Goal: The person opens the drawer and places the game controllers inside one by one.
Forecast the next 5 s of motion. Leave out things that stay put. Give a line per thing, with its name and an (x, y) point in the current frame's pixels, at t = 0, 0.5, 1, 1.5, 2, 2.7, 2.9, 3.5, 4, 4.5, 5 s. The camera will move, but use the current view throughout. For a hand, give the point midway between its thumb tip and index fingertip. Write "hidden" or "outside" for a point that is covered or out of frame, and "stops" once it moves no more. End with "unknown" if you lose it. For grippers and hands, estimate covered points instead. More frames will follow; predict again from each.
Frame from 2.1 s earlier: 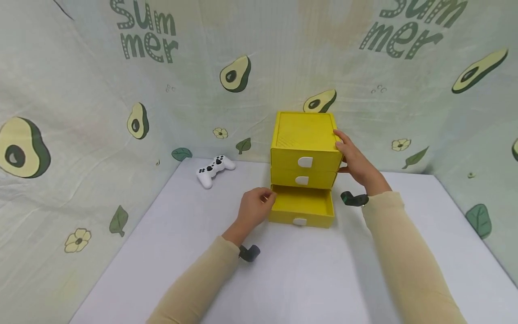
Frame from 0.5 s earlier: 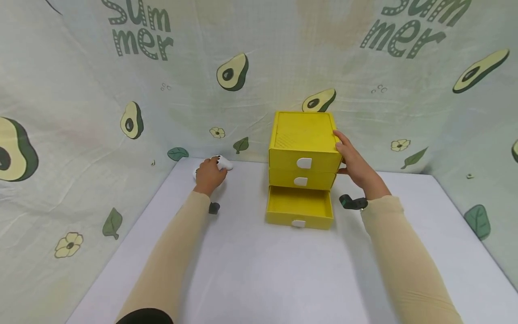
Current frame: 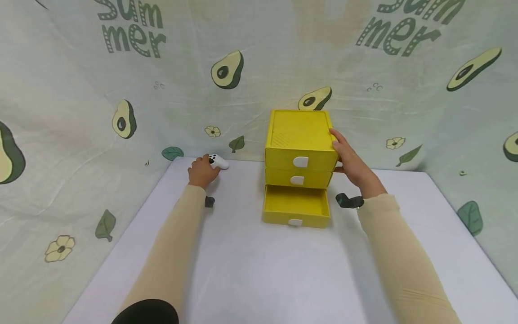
white game controller: (206, 166) (206, 166) (206, 166) (206, 165) (204, 168) (203, 171) (204, 172) (208, 172) (213, 177) (223, 181) (233, 185)
left hand: (211, 163) (209, 163) (209, 169) (207, 170) (206, 174) (204, 175) (204, 176) (210, 177) (216, 180) (225, 185) (236, 188)

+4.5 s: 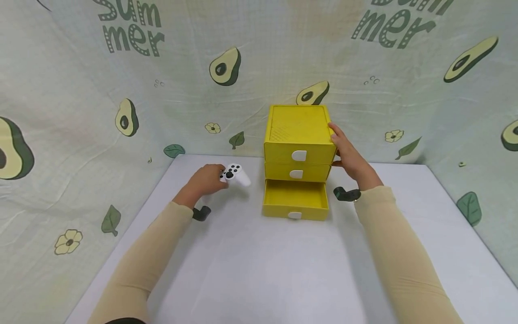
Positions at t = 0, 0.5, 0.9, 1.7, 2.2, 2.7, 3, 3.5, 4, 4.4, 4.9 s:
white game controller: (223, 176) (233, 179) (240, 181) (265, 182) (274, 183) (283, 184) (288, 185) (295, 186) (296, 190) (295, 192) (293, 195)
left hand: (225, 180) (236, 183) (244, 184) (270, 185) (280, 185) (289, 185) (294, 183) (300, 183) (302, 188) (300, 192) (299, 195)

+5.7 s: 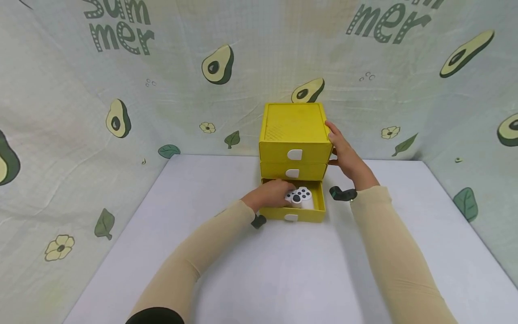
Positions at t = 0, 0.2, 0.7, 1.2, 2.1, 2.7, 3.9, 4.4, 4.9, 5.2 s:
left hand: (297, 200) (297, 200) (297, 200) (294, 197) (290, 202) (290, 215) (291, 221) (292, 219) (293, 217) (293, 213)

